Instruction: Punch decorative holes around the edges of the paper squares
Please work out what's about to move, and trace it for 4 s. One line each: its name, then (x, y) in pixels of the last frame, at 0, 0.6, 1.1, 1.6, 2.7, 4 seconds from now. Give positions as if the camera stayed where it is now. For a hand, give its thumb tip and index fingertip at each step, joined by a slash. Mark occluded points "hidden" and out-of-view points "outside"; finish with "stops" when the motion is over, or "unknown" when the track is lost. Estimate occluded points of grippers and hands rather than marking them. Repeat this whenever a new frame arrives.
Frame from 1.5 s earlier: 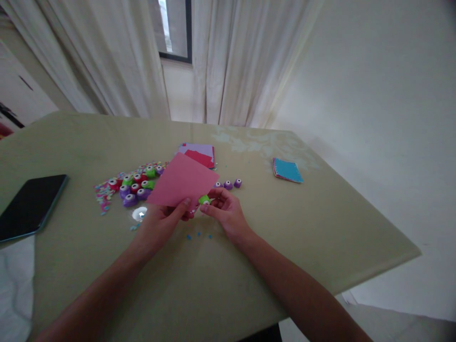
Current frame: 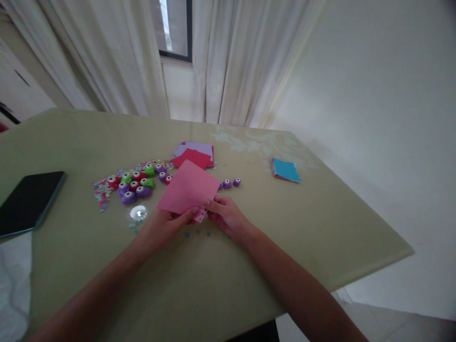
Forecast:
pink paper square: (189, 189) (188, 190) (189, 192) (174, 184) (113, 168) (176, 186)
green craft punch: hidden (207, 207) (211, 202) (214, 198) (228, 190) (228, 190)
red craft punch: (169, 180) (169, 180) (169, 180) (169, 180) (169, 180) (212, 197)
left hand: (200, 209)/(199, 213) (201, 210)/(199, 213) (198, 210)/(196, 212) (189, 198)/(185, 210) (142, 176)/(149, 186) (188, 200)/(184, 216)

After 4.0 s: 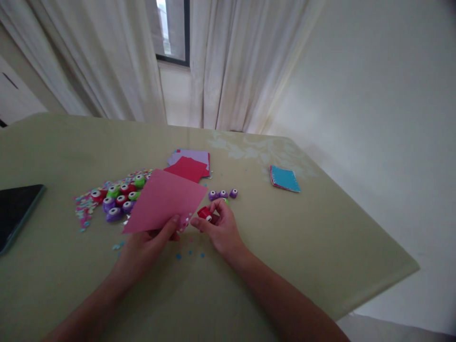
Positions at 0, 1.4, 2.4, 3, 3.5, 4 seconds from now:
pink paper square: (166, 201) (169, 211) (171, 211) (166, 199) (168, 202) (171, 207)
red craft punch: (205, 215) (205, 217) (202, 214) (196, 216) (194, 216) (195, 220)
left hand: (179, 218)/(174, 234) (180, 224)/(180, 235) (181, 222)/(182, 224) (182, 219)/(177, 228) (183, 221)/(180, 229) (186, 226)/(185, 227)
right hand: (190, 220)/(212, 213) (185, 224)/(203, 210) (192, 219)/(196, 210) (196, 218)/(195, 211) (194, 221)/(195, 217) (192, 223)/(193, 219)

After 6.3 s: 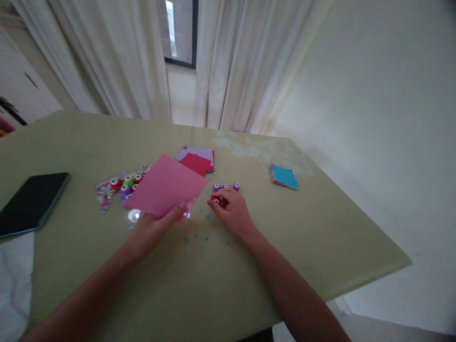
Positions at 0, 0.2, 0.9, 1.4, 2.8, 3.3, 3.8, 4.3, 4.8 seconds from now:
pink paper square: (167, 187) (160, 182) (129, 175) (148, 178) hidden hidden hidden (177, 195) (182, 196)
purple craft punch: hidden hidden hidden (196, 212) (208, 193) (205, 197) (200, 199) stops
left hand: (183, 203)/(180, 205) (178, 197)/(175, 199) (141, 179)/(149, 181) (164, 184)/(172, 189) unknown
right hand: (210, 201)/(211, 199) (216, 199)/(209, 192) (164, 193)/(158, 176) (193, 219)/(194, 210) (199, 205)/(210, 199) (197, 210)/(209, 202) (197, 210)/(205, 195) (197, 210)/(196, 204) (198, 208)/(198, 207)

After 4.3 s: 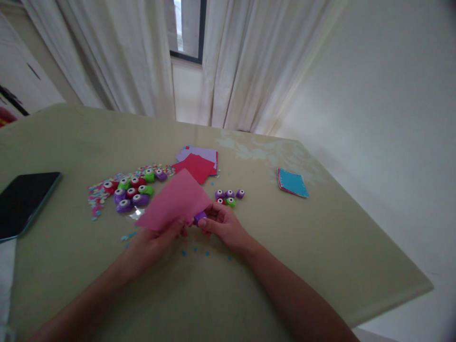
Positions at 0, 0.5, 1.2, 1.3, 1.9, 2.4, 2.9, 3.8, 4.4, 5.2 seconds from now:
left hand: (184, 219)/(184, 225) (191, 221)/(190, 217) (189, 222)/(190, 219) (189, 222)/(190, 218) (192, 224)/(193, 214) stops
right hand: (197, 223)/(196, 214) (198, 221)/(198, 217) (198, 222)/(196, 220) (198, 222)/(196, 221) stops

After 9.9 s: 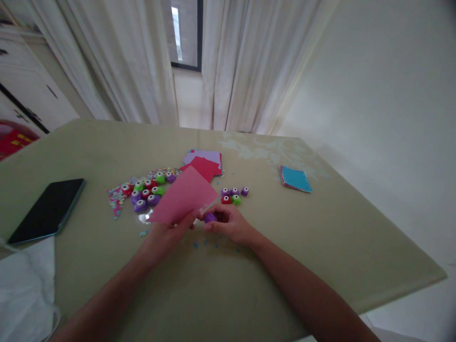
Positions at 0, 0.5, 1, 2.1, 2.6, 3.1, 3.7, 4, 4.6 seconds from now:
pink paper square: (184, 197) (168, 186) (109, 173) (159, 182) (201, 207) (195, 200) (189, 192) (194, 198) (188, 195)
purple craft punch: (210, 218) (204, 221) (219, 200) (219, 198) hidden hidden hidden hidden hidden
purple craft punch: (154, 199) (154, 199) (154, 199) (199, 213) (223, 215) (220, 209) (220, 210) (223, 206) (221, 205)
left hand: (196, 211)/(196, 218) (182, 196)/(184, 205) (134, 180)/(142, 186) (157, 189)/(159, 205) (197, 217)/(198, 234) unknown
right hand: (203, 227)/(201, 218) (197, 227)/(194, 215) (212, 208)/(208, 200) (192, 218)/(194, 213) (211, 211)/(210, 203) (213, 211)/(211, 201) (212, 214)/(213, 204) (215, 210)/(218, 199) (214, 209)/(218, 200)

